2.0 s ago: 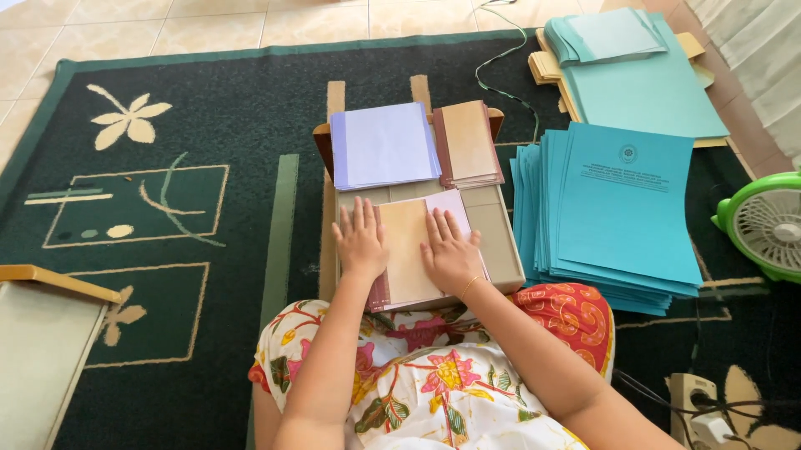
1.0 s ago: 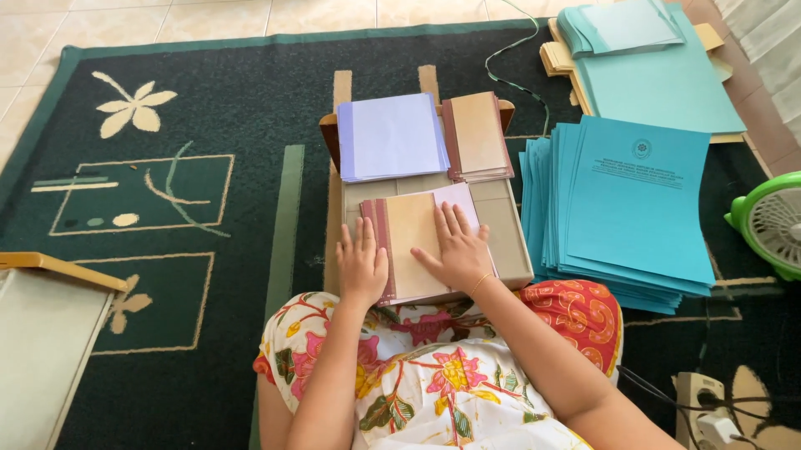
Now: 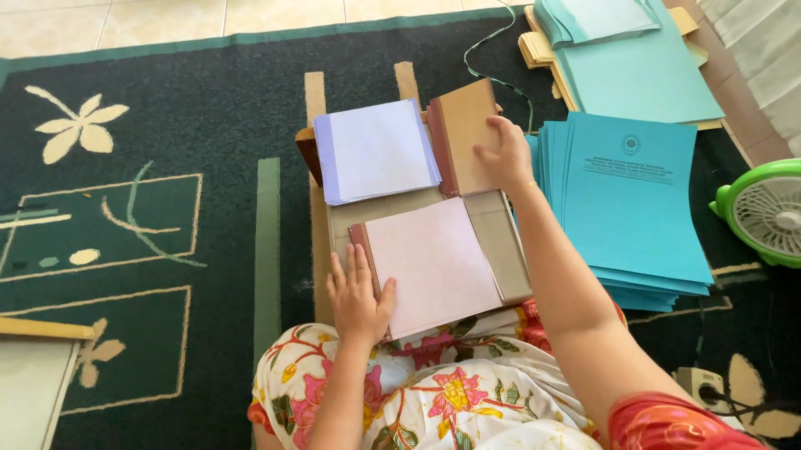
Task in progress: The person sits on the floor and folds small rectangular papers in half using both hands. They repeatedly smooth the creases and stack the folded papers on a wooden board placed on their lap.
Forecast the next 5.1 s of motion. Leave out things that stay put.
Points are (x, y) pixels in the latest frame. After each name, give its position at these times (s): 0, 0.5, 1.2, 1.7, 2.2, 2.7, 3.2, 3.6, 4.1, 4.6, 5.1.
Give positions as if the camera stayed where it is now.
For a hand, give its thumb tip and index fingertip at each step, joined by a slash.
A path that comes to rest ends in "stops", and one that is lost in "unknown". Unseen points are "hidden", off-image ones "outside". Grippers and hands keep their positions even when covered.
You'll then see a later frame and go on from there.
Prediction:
tan and pink paper with maroon border: (425, 266) (425, 266) (429, 298) (437, 307) (435, 296) (436, 278) (370, 257) (343, 278) (347, 297) (397, 314) (459, 364)
left hand: (394, 283)/(360, 245) (394, 283)/(360, 246) (394, 283)/(357, 248) (392, 283)/(357, 248) (395, 284)/(359, 248) (394, 283)/(361, 247) (388, 278)/(356, 242) (373, 269)/(341, 234) (373, 269)/(340, 237) (375, 266)/(340, 233) (388, 298)/(354, 261)
right hand: (473, 151)/(488, 118) (461, 157)/(465, 152) (417, 241)/(424, 208) (403, 300)/(394, 265) (439, 247)/(444, 215) (411, 303)/(397, 262) (408, 302)/(395, 263) (461, 282)/(451, 256) (447, 288)/(440, 256) (447, 288)/(442, 256) (462, 333)/(460, 297)

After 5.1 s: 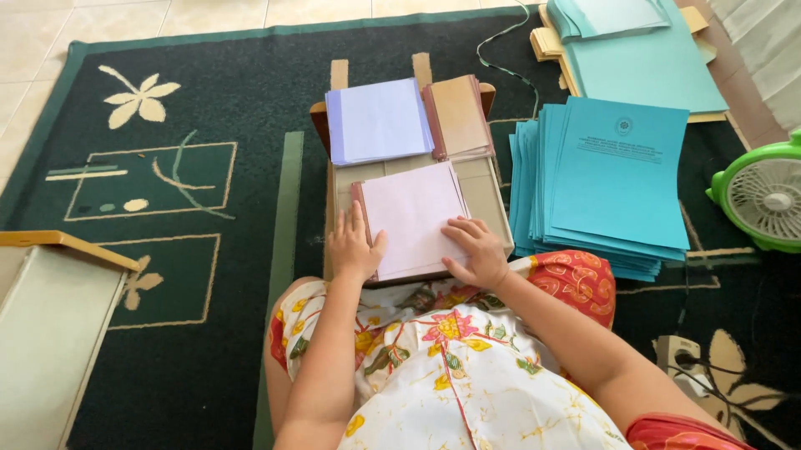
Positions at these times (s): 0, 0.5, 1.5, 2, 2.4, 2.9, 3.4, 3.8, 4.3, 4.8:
left hand: (383, 234)/(357, 203) (313, 261)/(309, 253) (283, 311)/(280, 325) (395, 227)/(377, 195) (391, 232)/(386, 204) (393, 231)/(384, 203) (393, 231)/(383, 204) (390, 229)/(380, 203) (389, 231)/(364, 204) (442, 242)/(432, 208)
right hand: (442, 261)/(443, 232) (447, 257)/(447, 234) (443, 254)/(442, 231) (441, 257)/(428, 222) (399, 203)/(396, 178) (404, 243)/(398, 215) (434, 221)/(438, 195) (396, 223)/(389, 198) (442, 228)/(470, 199) (454, 234)/(476, 204)

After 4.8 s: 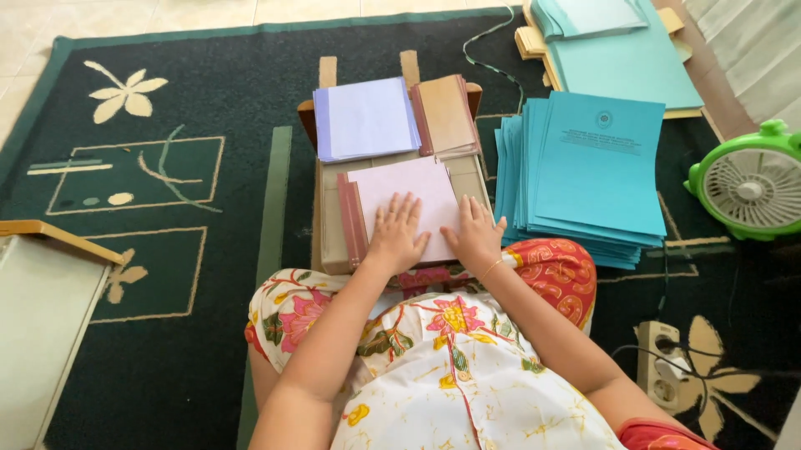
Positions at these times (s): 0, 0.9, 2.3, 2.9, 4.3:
left hand: (429, 235)/(420, 202) (408, 212)/(392, 185) (384, 230)/(357, 202) (378, 220)/(371, 203) (385, 228)/(364, 200)
right hand: (441, 228)/(463, 198) (443, 239)/(425, 212) (440, 231)/(445, 200) (394, 234)/(393, 204) (403, 187)/(409, 164)

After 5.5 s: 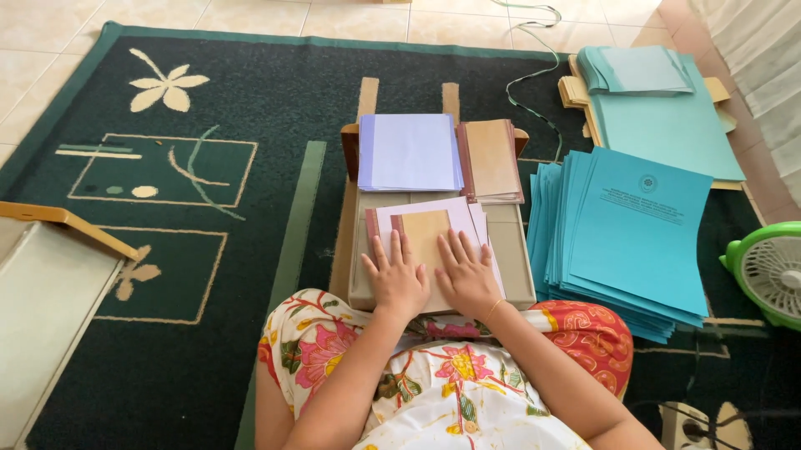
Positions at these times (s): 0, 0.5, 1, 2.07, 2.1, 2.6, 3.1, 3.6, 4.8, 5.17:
tan and pink paper with maroon border: (425, 261) (429, 259) (428, 256) (426, 259) (427, 259) (429, 254) (431, 256) (476, 247) hidden hidden
left hand: (423, 268)/(403, 237) (429, 234)/(401, 211) (465, 267)/(436, 229) (412, 240)/(396, 213) (411, 244)/(394, 217) (438, 251)/(438, 225) (416, 257)/(394, 227) (423, 259)/(392, 226) (413, 263)/(392, 230) (411, 263)/(393, 231)
right hand: (436, 270)/(439, 239) (438, 268)/(441, 238) (440, 269)/(440, 237) (441, 269)/(441, 237) (441, 269)/(441, 237) (442, 266)/(443, 236) (424, 277)/(449, 233) (479, 271)/(513, 228) (435, 241)/(440, 214) (427, 225)/(432, 200)

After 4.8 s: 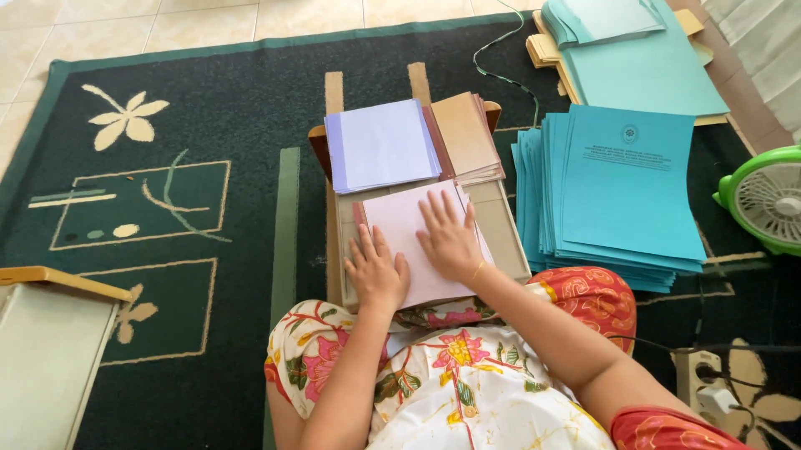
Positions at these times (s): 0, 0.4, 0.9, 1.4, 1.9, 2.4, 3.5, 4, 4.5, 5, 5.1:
left hand: (400, 258)/(374, 229) (399, 259)/(376, 229) (398, 260)/(376, 229) (399, 259)/(375, 228) (398, 260)/(375, 228) (401, 260)/(379, 229) (405, 241)/(371, 218) (424, 229)/(416, 200) (426, 264)/(409, 235) (382, 241)/(360, 216) (385, 255)/(360, 230)
right hand: (418, 233)/(420, 204) (409, 217)/(410, 191) (404, 256)/(399, 225) (433, 253)/(432, 222) (424, 219)/(424, 194) (409, 263)/(398, 233) (445, 239)/(453, 210) stops

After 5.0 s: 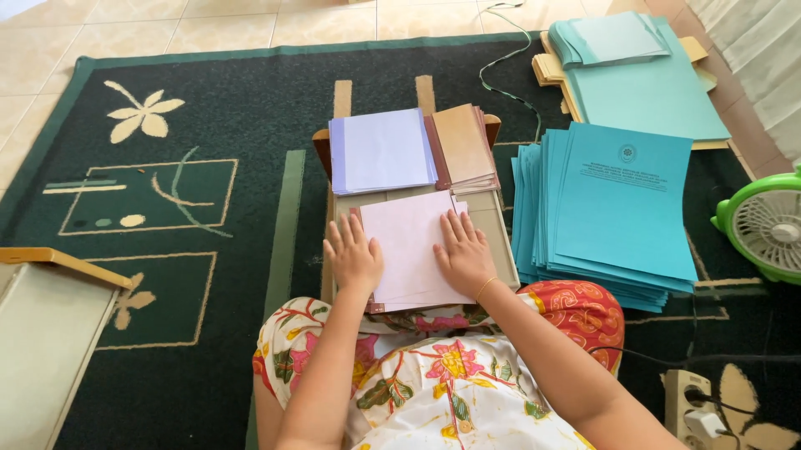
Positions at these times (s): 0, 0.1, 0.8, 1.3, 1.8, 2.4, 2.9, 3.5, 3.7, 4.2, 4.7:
tan and pink paper with maroon border: (408, 249) (407, 248) (409, 248) (410, 248) (410, 251) (420, 253) (402, 250) (393, 260) stops
left hand: (373, 243)/(354, 218) (375, 257)/(353, 232) (373, 244)/(351, 221) (425, 245)/(410, 216) (400, 260)/(371, 236) (412, 264)/(379, 240) (384, 253)/(380, 242) (398, 258)/(381, 236) (392, 262)/(383, 234) stops
right hand: (435, 247)/(442, 219) (435, 246)/(442, 218) (435, 247)/(442, 219) (435, 246)/(443, 218) (439, 240)/(452, 212) (460, 214)/(469, 200) (405, 244)/(403, 224) (400, 262)/(401, 233) (390, 242)/(392, 216) (396, 268)/(395, 241) (415, 236)/(419, 210)

